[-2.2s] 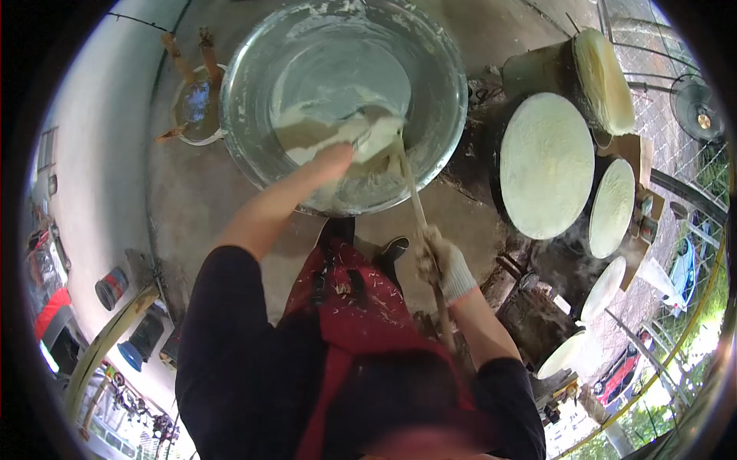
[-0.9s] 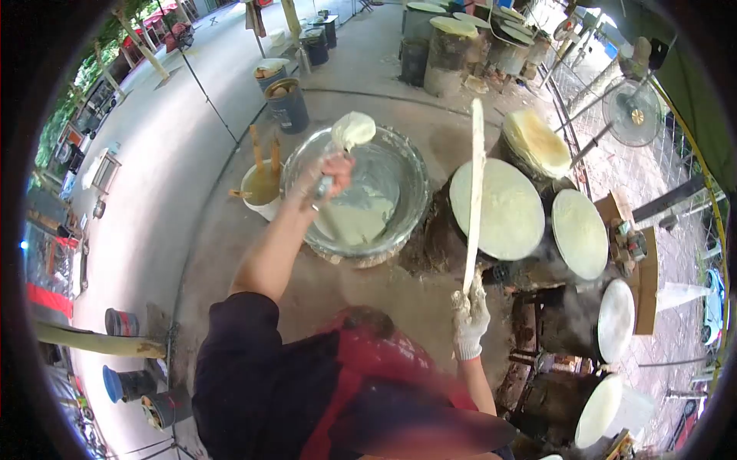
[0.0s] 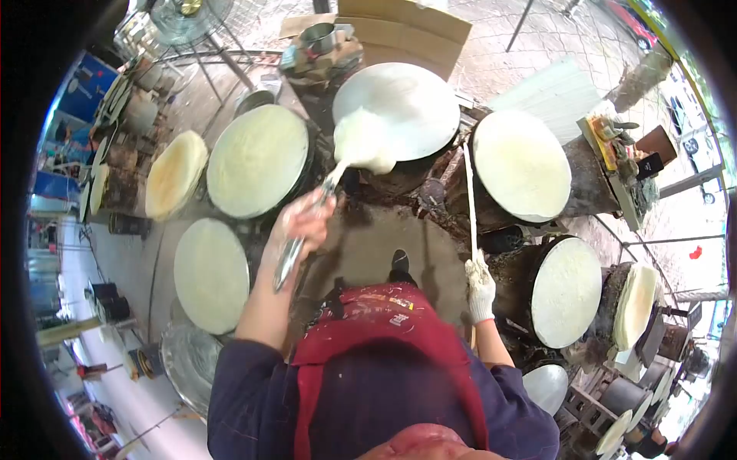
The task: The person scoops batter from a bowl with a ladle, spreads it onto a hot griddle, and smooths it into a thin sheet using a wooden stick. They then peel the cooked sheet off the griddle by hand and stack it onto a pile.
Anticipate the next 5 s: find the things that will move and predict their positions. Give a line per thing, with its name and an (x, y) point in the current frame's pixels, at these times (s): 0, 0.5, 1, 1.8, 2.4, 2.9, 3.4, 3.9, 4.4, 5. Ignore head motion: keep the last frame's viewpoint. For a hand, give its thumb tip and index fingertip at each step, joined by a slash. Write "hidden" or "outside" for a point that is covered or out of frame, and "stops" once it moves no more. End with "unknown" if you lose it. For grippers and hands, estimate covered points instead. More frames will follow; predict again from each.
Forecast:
metal ladle: (327, 190) (415, 95) (334, 63) (306, 110) (314, 127) (325, 111) (348, 140) (289, 115) (273, 156) (315, 147)
long flat wooden stick: (473, 236) (447, 117) (455, 111) (447, 95) (414, 101) (409, 99) (412, 115) (350, 141) (367, 150) (446, 129)
left hand: (313, 193)/(335, 199) (425, 103)/(417, 106) (336, 78)/(335, 81) (319, 126)/(322, 132) (329, 138)/(331, 144) (332, 123)/(327, 127) (345, 165)/(338, 166) (296, 143)/(297, 145) (281, 179)/(284, 184) (330, 168)/(332, 169)
right hand: (472, 265)/(479, 251) (446, 140)/(452, 143) (447, 121)/(448, 123) (454, 102)/(451, 107) (429, 108)/(428, 110) (440, 100)/(433, 99) (444, 110)/(435, 115) (345, 147)/(344, 154) (378, 165)/(384, 172) (450, 146)/(454, 156)

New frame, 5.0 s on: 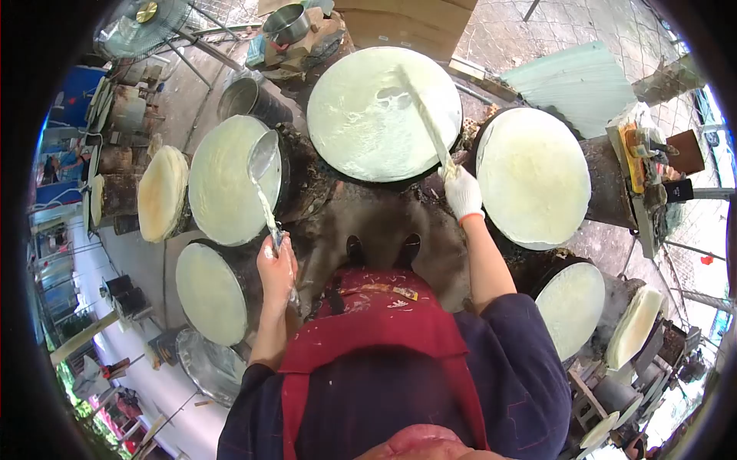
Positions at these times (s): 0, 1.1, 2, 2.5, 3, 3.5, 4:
metal ladle: (267, 213) (311, 183) (338, 132) (310, 137) (491, 397) (508, 449) (563, 418)
long flat wooden stick: (438, 144) (455, 156) (377, 180) (383, 187) (463, 432) (486, 452) (501, 436)
left hand: (287, 237)/(290, 236) (327, 207)/(330, 210) (345, 137)/(344, 142) (303, 150)/(308, 166) (481, 387)/(472, 401) (505, 451)/(500, 449) (547, 419)/(546, 417)
right hand: (441, 169)/(446, 178) (453, 177)/(452, 170) (371, 195)/(374, 196) (382, 211)/(387, 202) (442, 437)/(448, 427) (468, 451)/(467, 450) (485, 437)/(487, 436)

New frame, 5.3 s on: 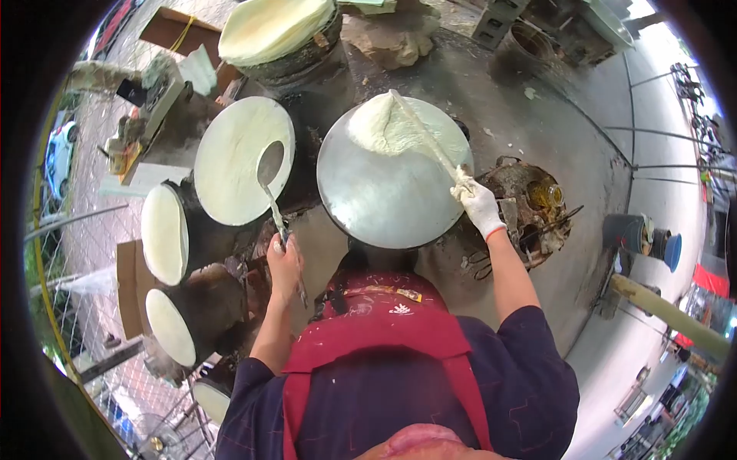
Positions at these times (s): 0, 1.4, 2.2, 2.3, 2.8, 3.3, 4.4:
metal ladle: (276, 215) (311, 226) (238, 282) (238, 291) (277, 307) (315, 310) (331, 311)
long flat wooden stick: (441, 155) (406, 188) (360, 243) (390, 245) (432, 226) (434, 250) (477, 228)
left hand: (293, 237)/(293, 243) (312, 252)/(305, 252) (252, 307)/(254, 307) (252, 315)/(254, 316) (293, 329)/(295, 333) (334, 331)/(335, 336) (350, 331)/(350, 337)
right hand: (459, 192)/(452, 179) (441, 198)/(429, 192) (353, 256)/(358, 256) (381, 261)/(382, 265) (430, 254)/(434, 255) (454, 267)/(454, 258) (478, 253)/(474, 245)

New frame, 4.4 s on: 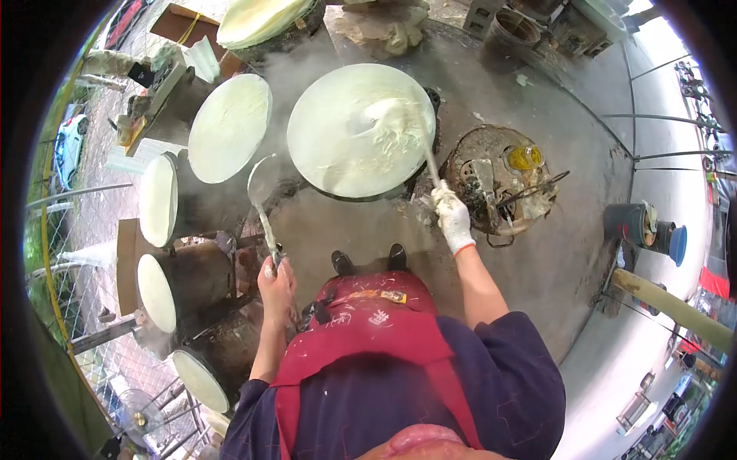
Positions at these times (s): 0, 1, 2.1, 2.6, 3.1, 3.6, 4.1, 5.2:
metal ladle: (268, 233) (337, 187) (162, 352) (171, 370) (183, 386) (261, 459) outside outside
long flat wooden stick: (432, 170) (383, 200) (172, 254) (162, 241) (102, 281) (175, 406) (226, 424) outside
thin round cooked sheet: (158, 199) (158, 199) (158, 199) (154, 211) (113, 229) (158, 386) (197, 400) (199, 458)
thin round cooked sheet: (200, 381) (200, 381) (200, 381) (200, 381) (200, 381) (200, 381) (197, 376) (198, 443)
left hand: (286, 258)/(286, 265) (340, 178)/(346, 179) (167, 360)/(171, 357) (177, 378)/(172, 370) (189, 391)/(181, 382) outside/(260, 455) outside outside
right hand: (434, 196)/(431, 189) (385, 215)/(381, 206) (187, 250)/(177, 241) (157, 216)/(150, 224) (92, 249)/(92, 254) (172, 403)/(172, 402) (225, 416)/(217, 415) outside

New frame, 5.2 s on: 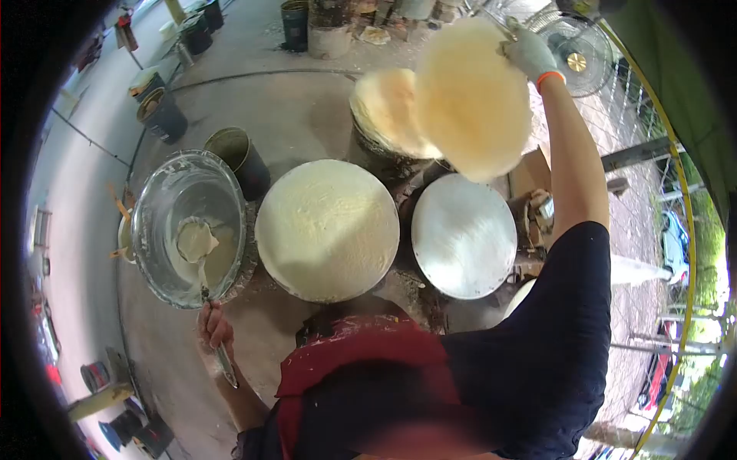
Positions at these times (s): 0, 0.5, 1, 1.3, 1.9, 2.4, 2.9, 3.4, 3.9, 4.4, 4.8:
metal ladle: (205, 287) (209, 292) (177, 288) (193, 269) (190, 297) (122, 340) (71, 287) (145, 263) (485, 264) (486, 229) (449, 194)
long flat wooden stick: (504, 29) (457, 141) (451, 141) (235, 261) (199, 328) (185, 372) (150, 313) (360, 336) (493, 345) (497, 286) (490, 283)
thin round cooked sheet: (472, 98) (405, 110) stops
left hand: (202, 308)/(211, 305) (207, 317)/(218, 309) (176, 297)/(184, 298) (184, 282)/(185, 282) (191, 298)/(193, 306) (119, 336)/(123, 344) (69, 282)/(74, 283) (146, 264)/(155, 276) (486, 263)/(484, 276) (490, 236)/(482, 230) (443, 216)/(435, 219)
right hand: (505, 48)/(503, 31) (449, 131)/(451, 131) (442, 133)/(443, 134) (245, 276)/(251, 275) (198, 326)/(200, 330) (201, 404)/(202, 385) (176, 364)/(175, 340) (346, 372)/(366, 354) (487, 358)/(500, 347) (487, 301)/(487, 298) (485, 287)/(485, 283)

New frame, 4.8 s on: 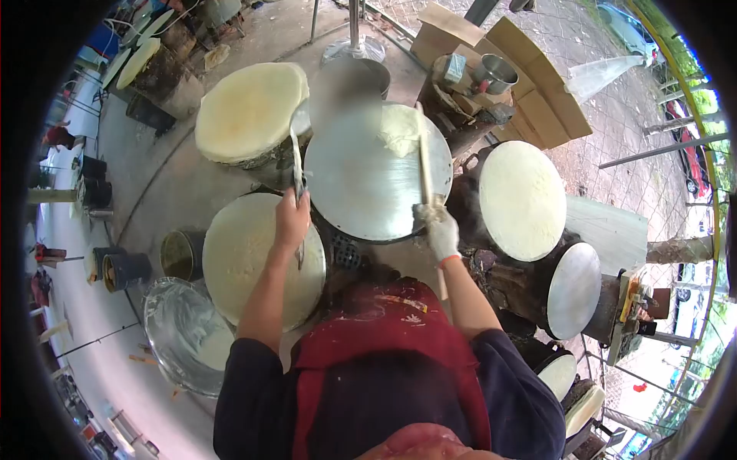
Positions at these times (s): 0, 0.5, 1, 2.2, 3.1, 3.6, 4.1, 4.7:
metal ladle: (297, 167) (303, 207) (305, 208) (307, 207) (276, 267) (291, 294) (335, 290) (357, 278)
long flat wooden stick: (430, 198) (400, 188) (415, 154) (424, 147) (340, 243) (379, 245) (441, 207) (440, 143)
left hand: (307, 191)/(306, 199) (311, 235)/(308, 241) (334, 234)/(338, 240) (318, 229)/(310, 233) (292, 298)/(291, 302) (307, 317)/(309, 323) (356, 308)/(359, 314) (375, 295)/(377, 302)
right hand: (425, 208)/(425, 202) (408, 199)/(410, 189) (438, 170)/(432, 167) (442, 149)/(428, 146) (344, 253)/(348, 250) (394, 260)/(403, 261) (454, 227)/(461, 229) (444, 154)/(453, 146)

